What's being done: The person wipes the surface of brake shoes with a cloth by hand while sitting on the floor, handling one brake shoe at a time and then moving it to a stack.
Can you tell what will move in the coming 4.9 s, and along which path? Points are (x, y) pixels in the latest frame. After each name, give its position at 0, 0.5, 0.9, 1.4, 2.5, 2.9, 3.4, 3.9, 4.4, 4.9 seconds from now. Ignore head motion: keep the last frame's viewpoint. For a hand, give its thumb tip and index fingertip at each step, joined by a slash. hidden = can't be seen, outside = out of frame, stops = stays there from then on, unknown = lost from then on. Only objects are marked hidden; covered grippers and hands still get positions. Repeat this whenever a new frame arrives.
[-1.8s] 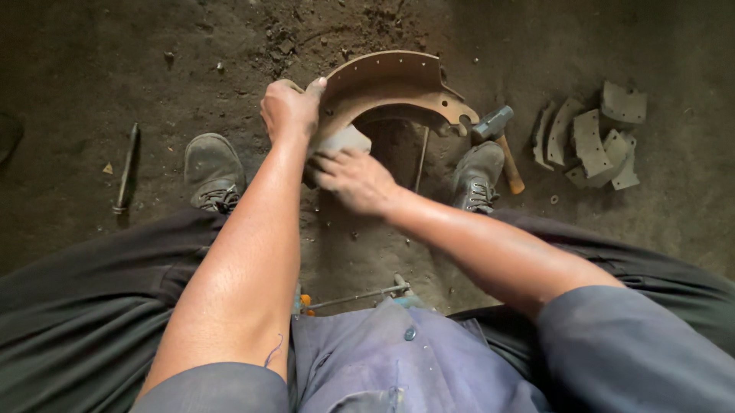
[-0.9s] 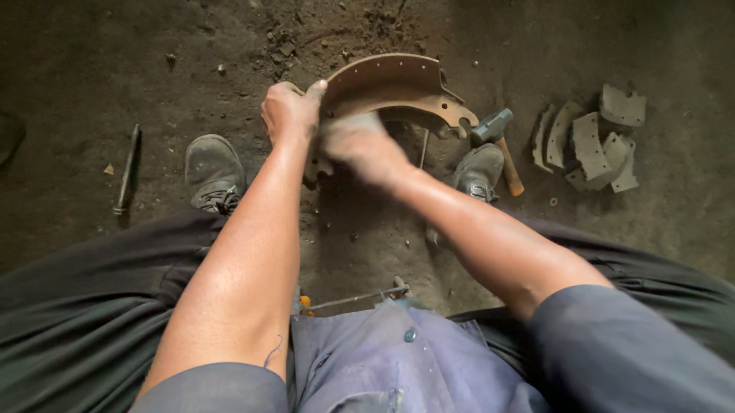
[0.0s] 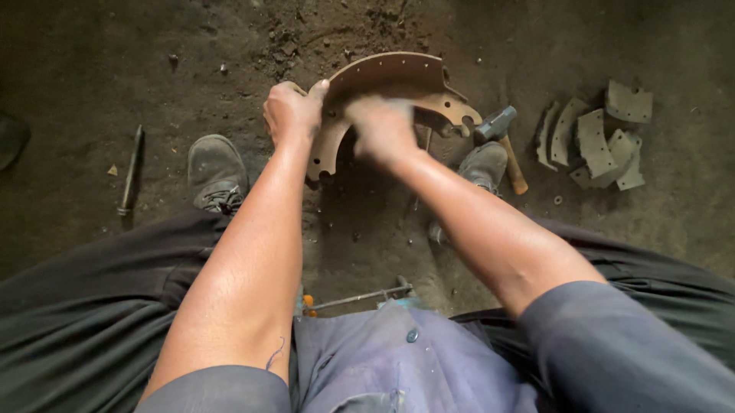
small gray abrasive cloth: (396, 108) (410, 110) (402, 112) (387, 116) (377, 119) (387, 118) (414, 113) (387, 115) (424, 113) (369, 127)
right hand: (362, 140)/(351, 109) (370, 145)/(354, 98) (363, 143)/(351, 96) (353, 156)/(347, 106) (352, 166)/(337, 119) (362, 164)/(343, 115) (372, 143)/(363, 101) (366, 157)/(353, 114) (383, 141)/(378, 108) (370, 164)/(350, 113)

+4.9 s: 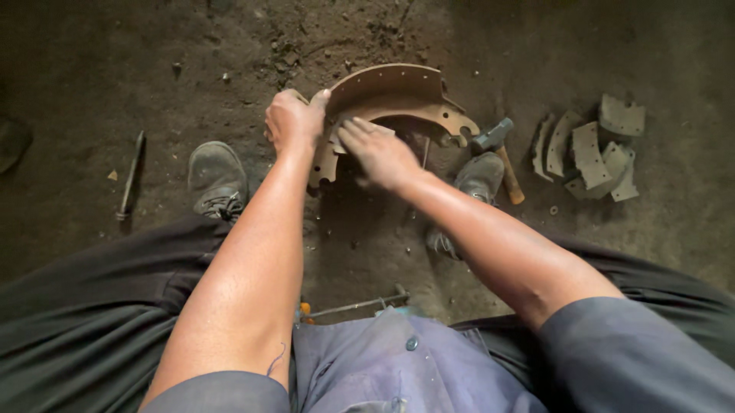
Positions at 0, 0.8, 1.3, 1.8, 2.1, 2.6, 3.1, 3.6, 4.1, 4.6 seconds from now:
small gray abrasive cloth: (370, 133) (373, 125) (414, 115) (432, 120) (390, 128) (400, 126) (379, 136) (363, 145) (351, 161) (341, 151)
right hand: (370, 169)/(351, 119) (389, 149)/(368, 120) (400, 145)/(397, 105) (397, 156)/(386, 117) (372, 162)/(359, 119) (382, 147)/(373, 127) (353, 180)/(335, 131) (359, 197)/(328, 149) (339, 203)/(315, 169) (338, 176)/(313, 159)

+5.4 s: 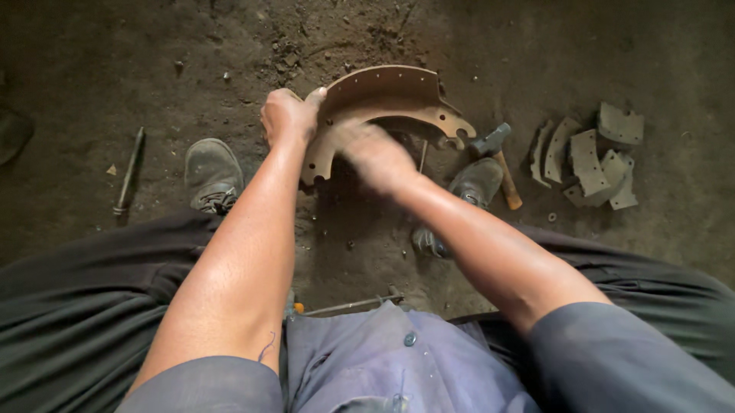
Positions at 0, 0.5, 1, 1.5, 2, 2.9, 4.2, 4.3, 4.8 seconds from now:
rusty curved brake shoe: (376, 99) (379, 98) (377, 94) (377, 92) (361, 84) (349, 117) (308, 96) (305, 102) (296, 90)
small gray abrasive cloth: (355, 131) (369, 125) (354, 145) (384, 141) (411, 137) (382, 152) (409, 153) (406, 146) (408, 139)
left hand: (324, 92)/(301, 109) (326, 93)/(303, 108) (322, 89)/(303, 110) (321, 84)/(306, 105) (290, 99)/(278, 94) (343, 146)/(321, 151) (324, 119)/(332, 132) (308, 124)/(316, 130) (311, 117)/(309, 118)
right hand: (361, 167)/(337, 134) (372, 158)/(347, 121) (342, 173)/(318, 151) (397, 125)/(388, 99) (416, 148)/(410, 127) (388, 158)/(380, 143) (413, 139)/(416, 135) (411, 136)/(413, 131) (409, 135)/(409, 129)

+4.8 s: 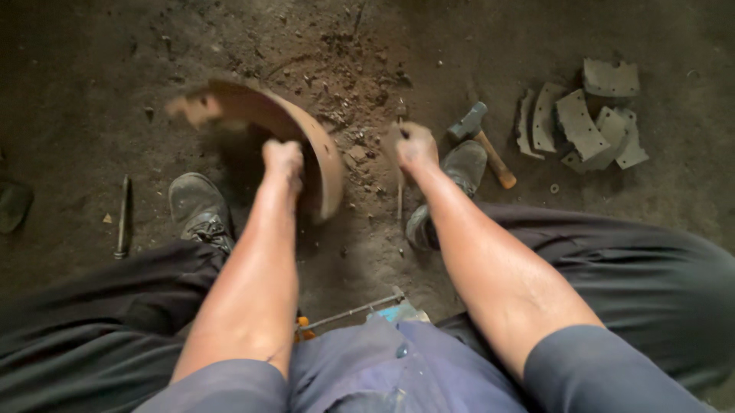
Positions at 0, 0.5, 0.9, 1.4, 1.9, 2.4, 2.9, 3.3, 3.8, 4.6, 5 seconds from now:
rusty curved brake shoe: (281, 122) (311, 156) (314, 158) (319, 156) (319, 166) (313, 174) (304, 183) (316, 186) (322, 179) stops
small gray abrasive cloth: (394, 142) (392, 149) (385, 157) (372, 135) (372, 139) (375, 149) (370, 160) (374, 162) (375, 172) (374, 171) (379, 175)
left hand: (299, 143)/(299, 143) (316, 177)/(315, 179) (358, 163)/(356, 162) (351, 165)/(350, 148) (349, 166)/(348, 150) (355, 163)/(358, 144) (352, 176)/(349, 159) (365, 181)/(364, 160) (362, 192)/(363, 177) (364, 189)/(368, 166) (365, 191)/(374, 164)
right hand: (393, 138)/(394, 133) (392, 137)/(393, 138) (391, 143)/(386, 127) (366, 154)/(368, 144) (371, 159)/(372, 143) (378, 164)/(371, 146) (378, 174)/(382, 161) (381, 173)/(383, 162) (375, 186)/(373, 173) (377, 186)/(378, 175) (384, 181)/(382, 173)

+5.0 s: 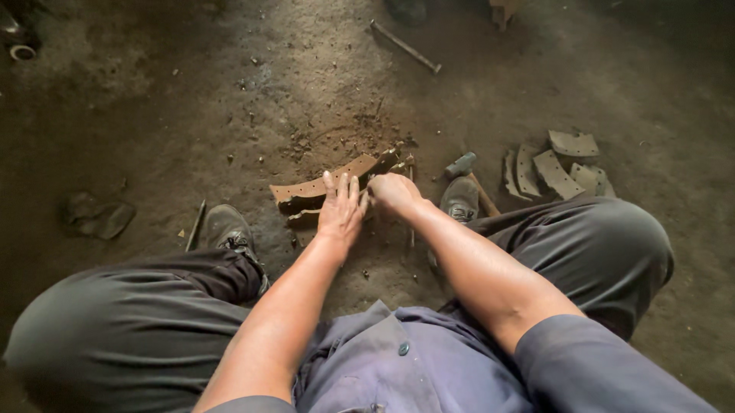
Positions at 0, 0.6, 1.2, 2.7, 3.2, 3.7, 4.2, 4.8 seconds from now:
rusty curved brake shoe: (322, 193) (323, 189) (332, 215) (341, 194) (345, 193) (340, 199) stops
small gray abrasive cloth: (369, 196) (377, 186) (362, 187) (360, 213) (334, 227) (374, 212) (376, 207) (380, 205)
left hand: (357, 211)/(366, 191) (349, 192)/(352, 179) (346, 178)/(344, 172) (308, 192)/(284, 201) (316, 193)/(288, 200) (317, 195)/(285, 194) (315, 199)/(286, 201) (316, 198)/(288, 201)
right hand: (372, 201)/(372, 197) (382, 179)/(375, 170) (361, 183)/(354, 175) (360, 212)/(353, 210) (338, 235)/(329, 222) (380, 211)/(381, 213) (381, 210)/(384, 212) (380, 205)/(385, 207)

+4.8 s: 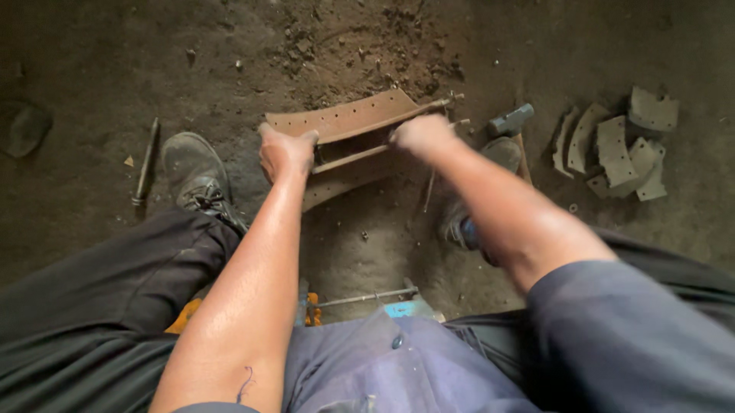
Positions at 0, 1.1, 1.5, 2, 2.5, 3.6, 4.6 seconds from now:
rusty curved brake shoe: (350, 143) (354, 141) (353, 147) (356, 145) (361, 135) (367, 138) (371, 138)
small gray abrasive cloth: (393, 140) (341, 172) (388, 153) (397, 149) (345, 166) (339, 176) (332, 181)
left hand: (315, 133)/(275, 128) (316, 136)/(277, 127) (317, 133)/(277, 125) (318, 135)/(278, 129) (322, 127)/(281, 122) (312, 105)/(284, 118) (316, 102)/(280, 118)
right hand: (393, 141)/(398, 141) (348, 176)/(337, 164) (397, 153)/(400, 156) (409, 146)/(412, 150) (335, 167)/(322, 151) (338, 173)/(322, 165) (337, 178)/(329, 171)

